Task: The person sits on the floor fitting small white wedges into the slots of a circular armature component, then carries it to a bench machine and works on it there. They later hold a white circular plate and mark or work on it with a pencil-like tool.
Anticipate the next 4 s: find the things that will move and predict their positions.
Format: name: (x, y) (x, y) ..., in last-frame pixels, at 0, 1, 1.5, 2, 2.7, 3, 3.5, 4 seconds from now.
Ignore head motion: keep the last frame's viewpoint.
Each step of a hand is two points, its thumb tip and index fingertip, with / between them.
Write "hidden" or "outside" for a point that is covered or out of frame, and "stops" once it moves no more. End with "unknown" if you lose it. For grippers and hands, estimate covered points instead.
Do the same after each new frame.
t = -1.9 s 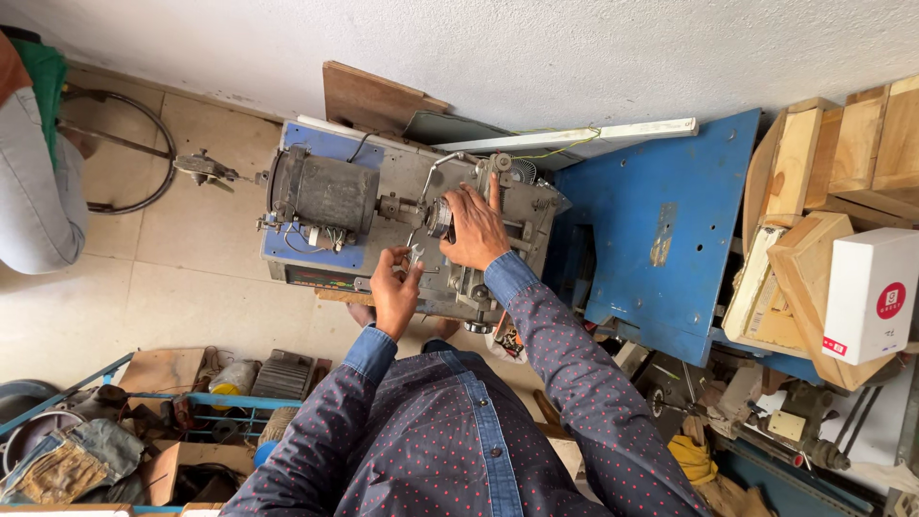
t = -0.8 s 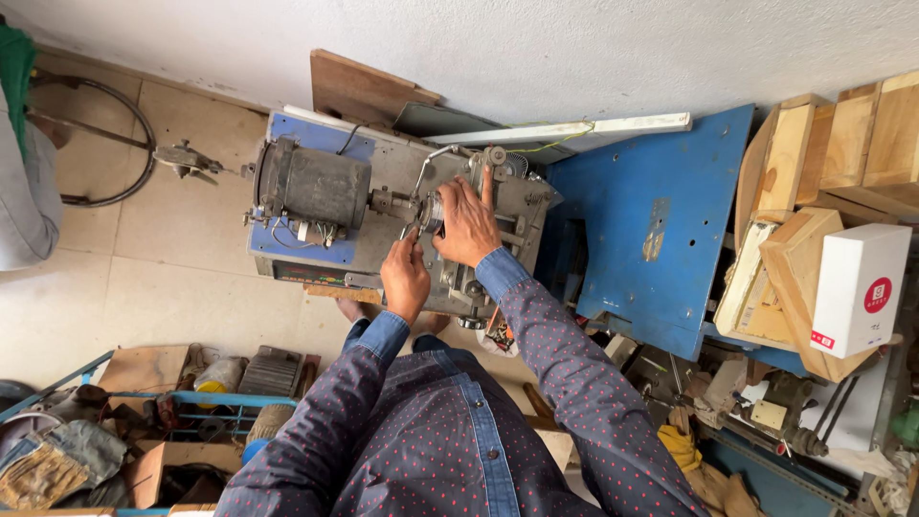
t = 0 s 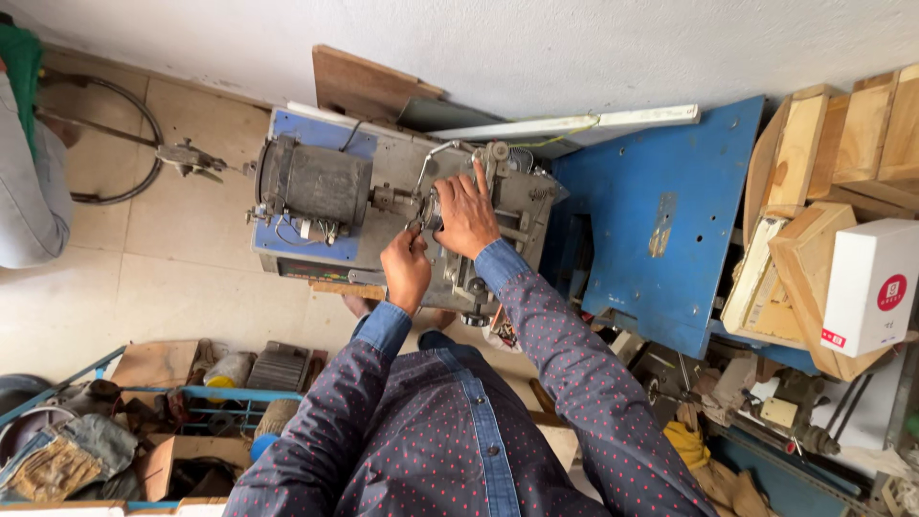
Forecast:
small steel spanner: (419, 224) (415, 205) (403, 251) (419, 237) (419, 227) (424, 212) (408, 226) (369, 266)
left hand: (420, 230)/(420, 220) (416, 217)/(410, 224) (399, 256)/(396, 249) (419, 241)/(420, 226) (427, 236)/(422, 231) (418, 234)/(417, 235) (405, 251)/(403, 246) (368, 253)/(365, 248)

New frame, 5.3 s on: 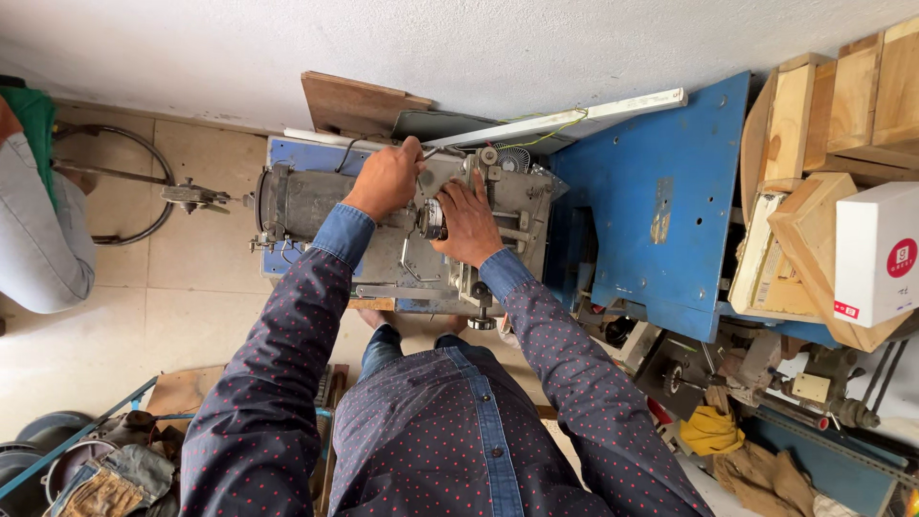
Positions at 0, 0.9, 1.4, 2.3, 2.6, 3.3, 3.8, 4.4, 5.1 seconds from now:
small steel spanner: (427, 154) (437, 152) hidden hidden (356, 271) (389, 257) (393, 264) stops
left hand: (434, 157)/(422, 149) (454, 153)/(438, 145) (454, 149)/(438, 149) (438, 115)/(430, 118) (372, 261)/(370, 265) (392, 258)/(389, 251) (433, 195)/(426, 189) (434, 195)/(430, 192) (428, 185)/(421, 184)

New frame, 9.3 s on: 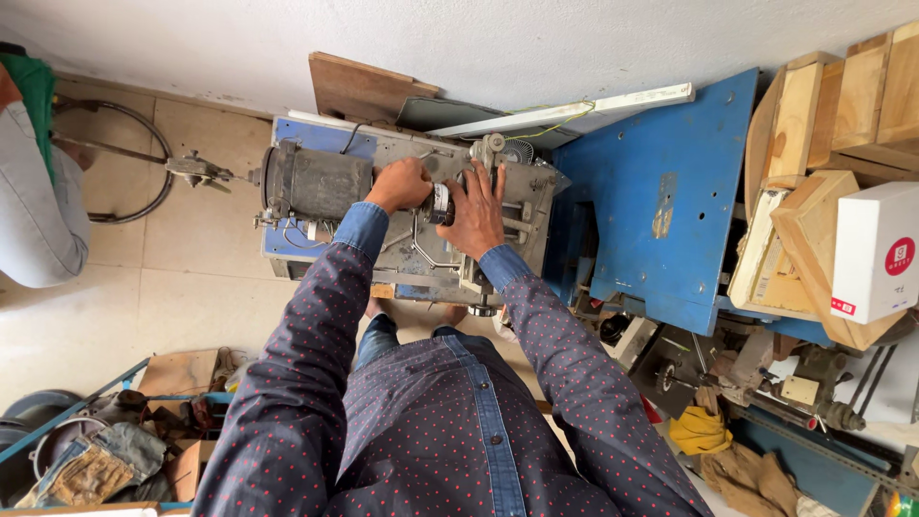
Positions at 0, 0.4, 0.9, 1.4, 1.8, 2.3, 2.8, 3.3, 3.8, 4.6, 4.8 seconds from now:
left hand: (442, 173)/(436, 171) (444, 169)/(435, 166) (444, 175)/(432, 172) (442, 173)/(435, 171) (441, 172)/(434, 171) (401, 226)/(402, 223) (430, 206)/(429, 209) stops

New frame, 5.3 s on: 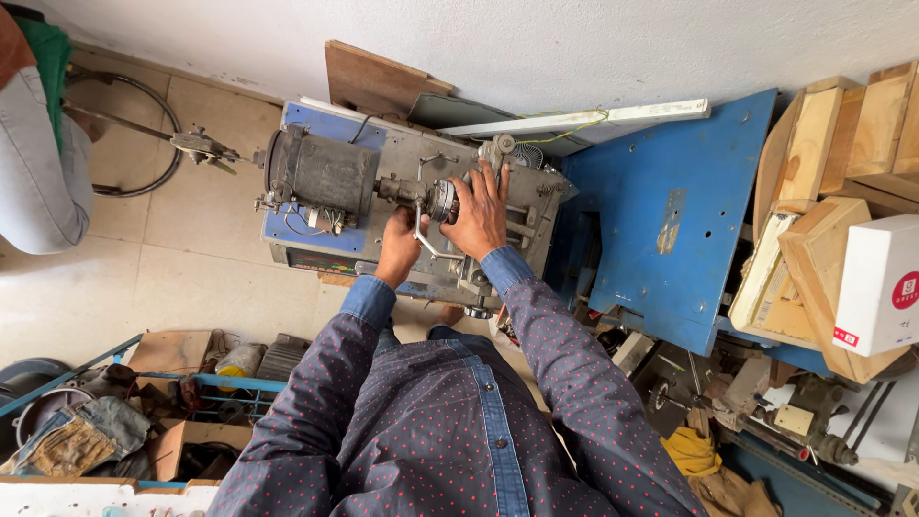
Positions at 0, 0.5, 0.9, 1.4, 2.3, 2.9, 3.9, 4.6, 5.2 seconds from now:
circular slotted armature: (444, 201) (443, 200) (444, 201) (445, 200) (444, 195) (444, 193) (442, 173) (442, 201) (443, 197)
left hand: (434, 203)/(427, 215) (436, 201)/(430, 214) (433, 200)/(428, 215) (433, 200)/(427, 220) (432, 193)/(430, 194) (430, 192)/(424, 197) (418, 181)/(412, 181) (401, 190)/(401, 192) (371, 220)/(367, 217)
right hand: (438, 220)/(446, 170) (439, 220)/(446, 171) (439, 220)/(446, 171) (440, 219)/(447, 171) (435, 213)/(446, 171) (432, 209)/(449, 167) (427, 185)/(448, 156) (423, 216)/(440, 168) (438, 212)/(446, 166)

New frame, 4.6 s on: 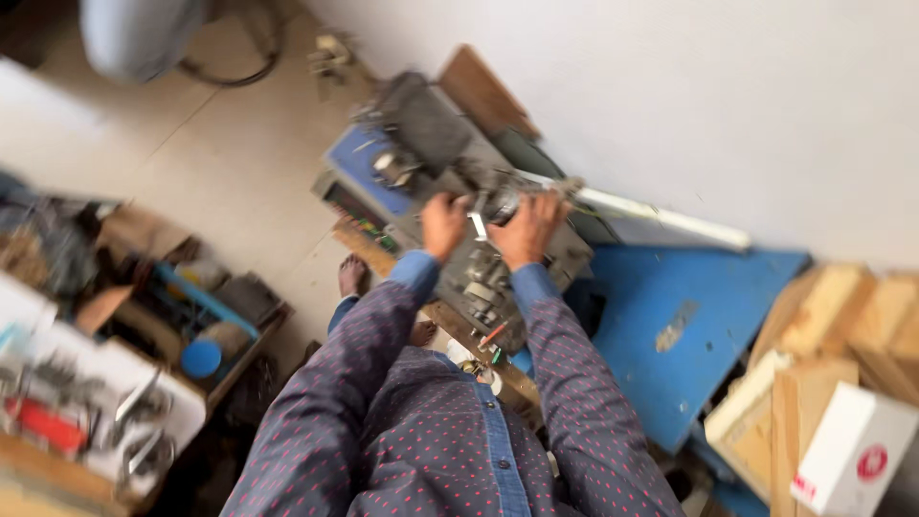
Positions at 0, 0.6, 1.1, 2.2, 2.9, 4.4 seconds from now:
left hand: (472, 182)/(467, 187) (432, 194)/(430, 191) (504, 190)/(501, 185) (505, 198)/(497, 192) (512, 190)/(502, 186) (513, 185)/(507, 171)

